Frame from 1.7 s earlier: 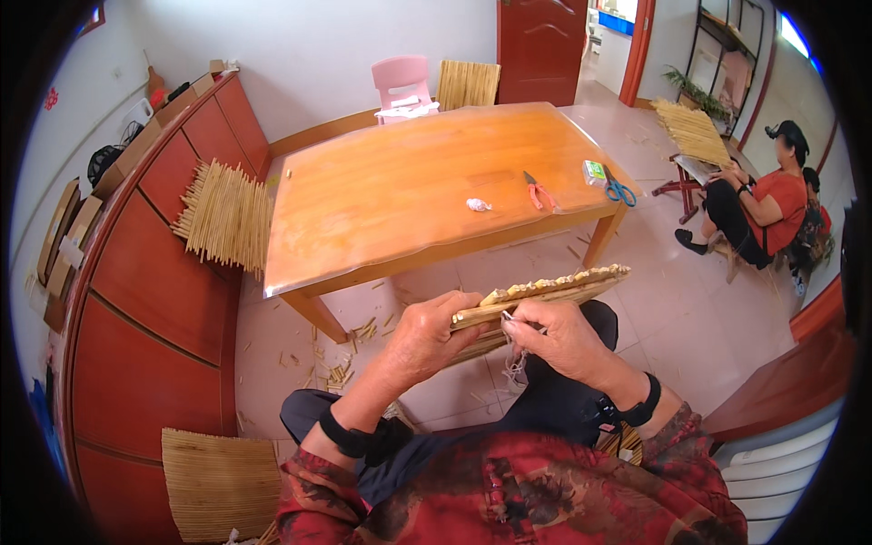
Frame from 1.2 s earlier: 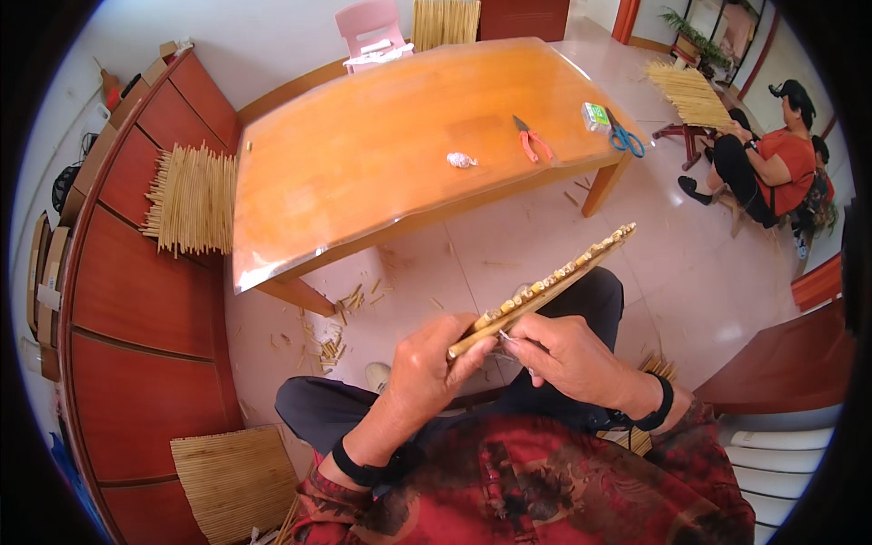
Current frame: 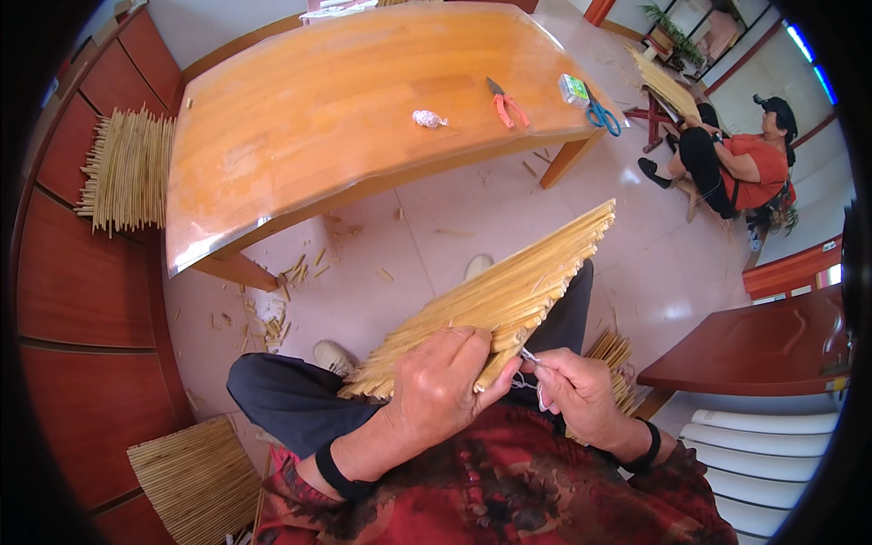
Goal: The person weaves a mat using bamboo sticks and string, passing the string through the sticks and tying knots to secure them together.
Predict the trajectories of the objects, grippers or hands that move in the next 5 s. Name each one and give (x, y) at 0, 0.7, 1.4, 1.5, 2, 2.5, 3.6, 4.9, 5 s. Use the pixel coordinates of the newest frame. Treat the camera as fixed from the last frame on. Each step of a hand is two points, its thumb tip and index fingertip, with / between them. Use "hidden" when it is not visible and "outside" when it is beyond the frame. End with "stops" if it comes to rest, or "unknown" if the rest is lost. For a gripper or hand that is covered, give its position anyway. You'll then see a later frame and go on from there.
bamboo stick mat: (493, 300) (514, 293) (541, 266) (539, 266) (534, 245) (469, 223) (444, 220) (456, 215) (458, 217)
white string: (526, 384) (521, 368) (516, 351) (514, 354) (495, 315) (529, 300) (494, 265) (569, 250) (562, 246)
metal needle: (527, 356) (514, 341) (511, 318) (508, 316) hidden hidden (551, 220) (440, 259) (420, 264)
left hand: (507, 362)/(487, 342) (495, 344)/(478, 333) (489, 319)/(469, 315) (487, 318)/(467, 315) (432, 292)/(421, 290) (410, 236)/(397, 234) (361, 243)/(362, 243) (372, 251)/(366, 249) (374, 255)/(367, 251)
right hand: (536, 372)/(528, 366) (522, 351)/(538, 350) (536, 309)/(529, 306) (521, 321)/(517, 324) (520, 350)/(519, 351) (639, 237)/(624, 239) (512, 252)/(513, 242) (463, 267)/(465, 255) (443, 275)/(440, 258)

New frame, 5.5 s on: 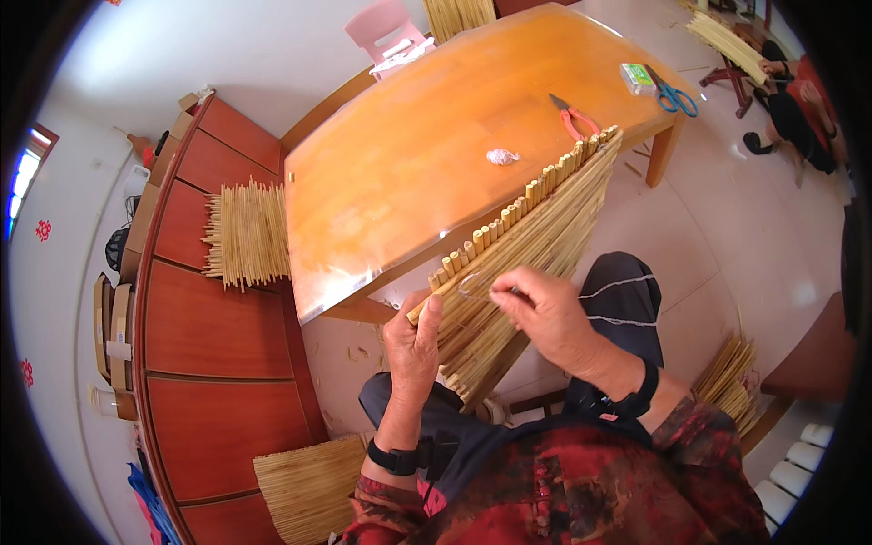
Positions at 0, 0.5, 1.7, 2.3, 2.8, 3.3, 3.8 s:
bamboo stick mat: (518, 256) (517, 240) (516, 252) (516, 254) (523, 257) (579, 306) (566, 339)
white string: (620, 286) (600, 287) (610, 284) (608, 284) (614, 283) (620, 327) hidden
metal needle: (484, 294) (467, 277) (463, 289) (462, 293) (471, 300) (581, 371) (611, 384)
left hand: (436, 298)/(439, 297) (437, 286)/(440, 286) (437, 302)/(441, 297) (435, 307)/(442, 305) (451, 318)/(450, 311) (579, 390)/(553, 365) (592, 460)/(587, 393)
right hand: (493, 305)/(497, 294) (472, 288)/(479, 278) (486, 309)/(471, 289) (484, 313)/(469, 294) (500, 321)/(485, 304) (605, 389)/(592, 371) (648, 422)/(640, 410)

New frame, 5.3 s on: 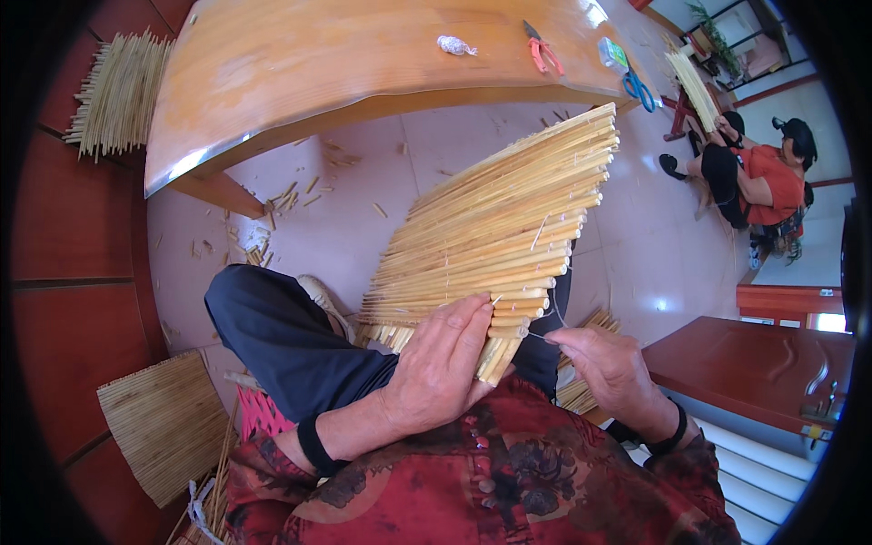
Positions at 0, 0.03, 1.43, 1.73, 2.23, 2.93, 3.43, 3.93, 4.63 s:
bamboo stick mat: (484, 240) (482, 239) (470, 242) (471, 238) (473, 238) (481, 225) (482, 209) (478, 210) (472, 233)
white string: (556, 311) (555, 310) (549, 322) (548, 320) hidden hidden (552, 254) (559, 262) hidden
metal needle: (537, 335) (536, 334) (499, 299) (498, 296) (500, 299) (497, 296) (495, 293) (516, 316) (488, 315)
left hand: (494, 364)/(491, 304) (497, 364)/(491, 304) (476, 344)/(483, 304) (477, 343)/(482, 303) (481, 348)/(486, 306) (503, 356)/(483, 297) (485, 310)/(460, 268) (504, 345)/(481, 287) (454, 359)/(475, 310)
right hand: (570, 360)/(556, 336) (571, 359)/(557, 336) (564, 351)/(550, 334) (563, 351)/(548, 332) (551, 343)/(538, 330) (532, 345)/(525, 329) (516, 311)/(510, 295) (538, 329)/(530, 320) (539, 353)/(531, 346)

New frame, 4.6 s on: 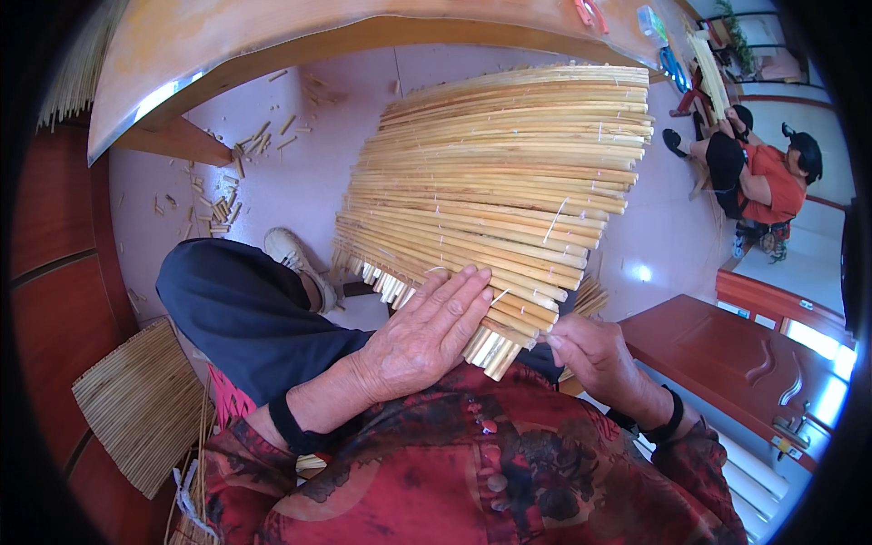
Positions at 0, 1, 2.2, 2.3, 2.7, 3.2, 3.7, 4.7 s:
bamboo stick mat: (488, 198) (480, 202) (478, 193) (477, 191) (475, 191) (472, 194) (472, 189) (475, 171)
metal needle: (500, 296) (488, 306) (473, 289) (471, 291) (469, 288) (467, 278) (466, 273) (525, 284)
left hand: (457, 342)/(489, 292) (446, 357)/(454, 278) (440, 354)/(458, 291) (447, 361)/(459, 292) (449, 351)/(455, 289) (439, 339)/(454, 280) (464, 339)/(459, 277) (498, 292)/(494, 245)
right hand: (555, 344)/(546, 336) (551, 348)/(540, 343) (529, 340)/(516, 334) (528, 341)/(515, 335) (525, 339)/(512, 333) (519, 333)/(509, 329) (516, 331)/(504, 326) (543, 297)/(528, 300)

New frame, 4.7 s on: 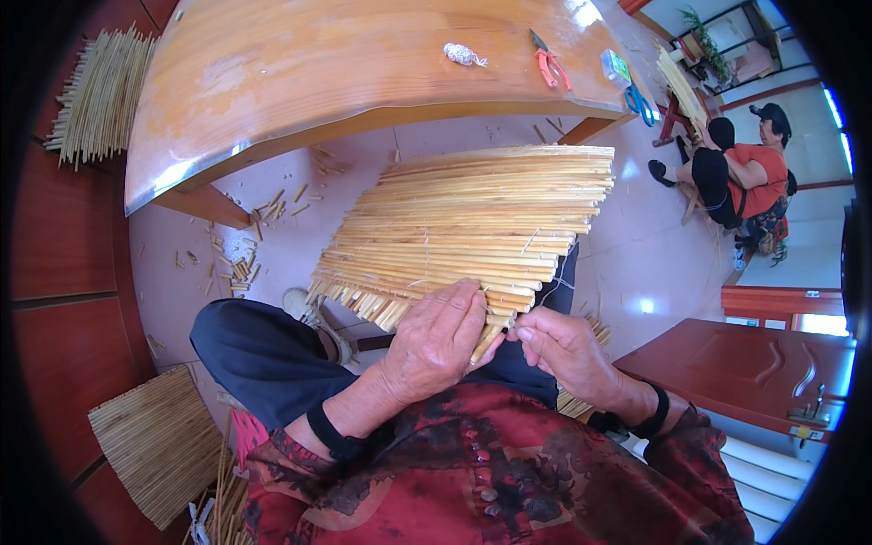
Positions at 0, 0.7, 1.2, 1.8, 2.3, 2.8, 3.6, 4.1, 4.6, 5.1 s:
bamboo stick mat: (461, 234) (481, 202) (539, 195) (554, 202) (555, 218) (535, 223) (531, 223) (522, 220) (509, 229) (494, 264)
white string: (556, 283) (581, 247) (609, 254) (627, 255) (614, 254) (599, 257) (599, 252) (598, 254) (597, 259) (585, 307)
metal needle: (511, 324) (500, 284) (484, 264) (515, 273) (529, 269) (539, 285) (535, 286) (546, 290) (546, 303) (524, 365)
left hand: (489, 333)/(480, 294) (458, 290)/(448, 250) (441, 263)/(426, 235) (464, 261)/(453, 236) (498, 274)/(491, 251) (502, 280)/(496, 256) (509, 287)/(506, 262) (517, 298)/(516, 269) (522, 310)/(519, 283) (488, 375)/(502, 321)
right hand: (527, 334)/(515, 338) (529, 296)/(514, 290) (511, 271)/(486, 260) (553, 251)/(535, 246) (546, 275)/(540, 268) (560, 302)/(560, 301) (549, 296)/(537, 285) (563, 308)/(554, 311) (565, 315)/(556, 321) (547, 372)/(536, 371)

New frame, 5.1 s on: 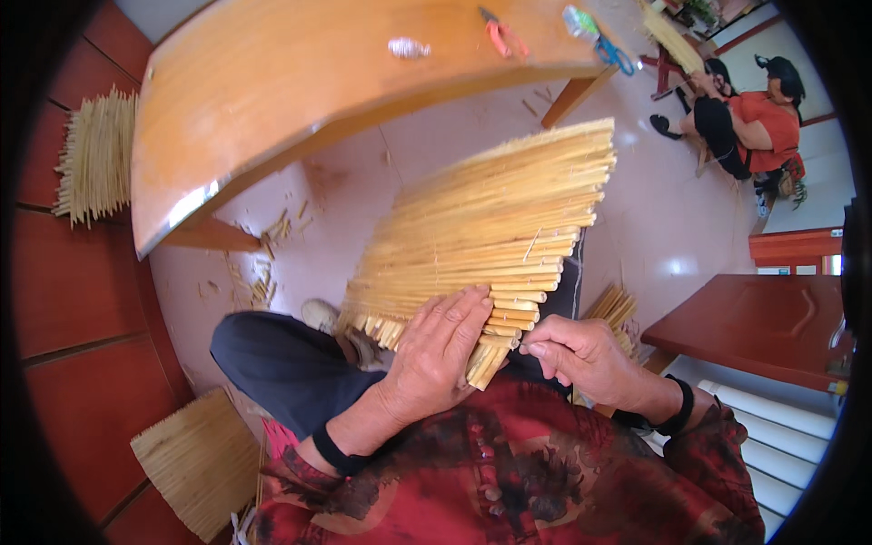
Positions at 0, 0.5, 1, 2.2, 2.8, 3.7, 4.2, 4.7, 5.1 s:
bamboo stick mat: (474, 238) (482, 245) (479, 246) (468, 242) (468, 241) (402, 246) (369, 250) (353, 236) (356, 285)
white string: (578, 272) hidden hidden hidden hidden (461, 334) (480, 324) (378, 146) (338, 227)
metal needle: (518, 342) (525, 359) (532, 376) (513, 342) (525, 341) (401, 298) (392, 290) hidden hidden
left hand: (484, 355)/(487, 297) (477, 363)/(492, 319) (477, 364)/(489, 319) (477, 355)/(491, 303) (478, 348)/(494, 297) (438, 348)/(413, 315) (437, 343)/(421, 315) (330, 305)/(321, 269) (323, 336)/(309, 300)
right hand: (542, 347)/(532, 348) (540, 375)/(540, 367) (540, 372)/(538, 372) (527, 341)/(526, 352) (521, 315)/(525, 341) (425, 316)/(439, 300) (369, 251)/(389, 255) outside (340, 153)/(330, 144)

